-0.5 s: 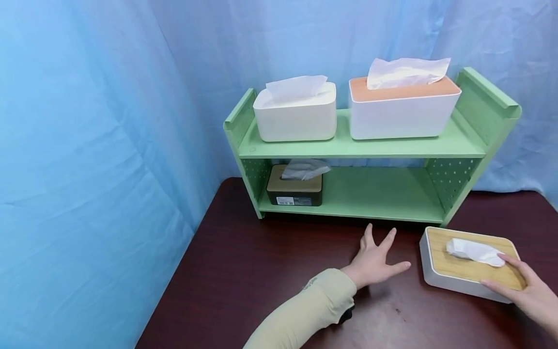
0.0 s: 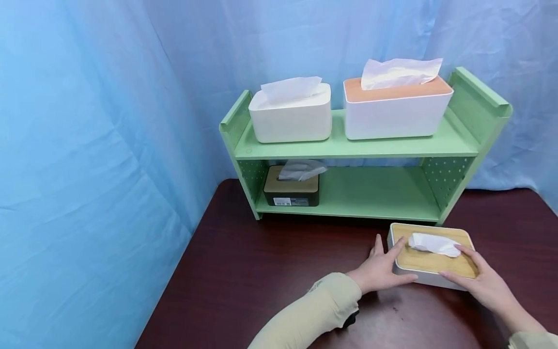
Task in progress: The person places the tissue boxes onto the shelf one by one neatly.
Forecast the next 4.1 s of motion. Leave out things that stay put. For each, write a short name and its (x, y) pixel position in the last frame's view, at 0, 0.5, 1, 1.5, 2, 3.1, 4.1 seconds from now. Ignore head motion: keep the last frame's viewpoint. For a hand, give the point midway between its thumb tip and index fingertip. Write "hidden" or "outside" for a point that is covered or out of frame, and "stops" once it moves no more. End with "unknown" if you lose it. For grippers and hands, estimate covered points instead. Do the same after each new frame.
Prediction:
white tissue box with bamboo lid: (431, 255) (401, 251) (391, 250) (383, 234) (376, 218) (377, 202) (378, 191)
left hand: (413, 254) (393, 253) (379, 254) (369, 242) (365, 228) (355, 209) unknown
right hand: (453, 255) (421, 251) (408, 253) (399, 241) (394, 227) (403, 213) unknown

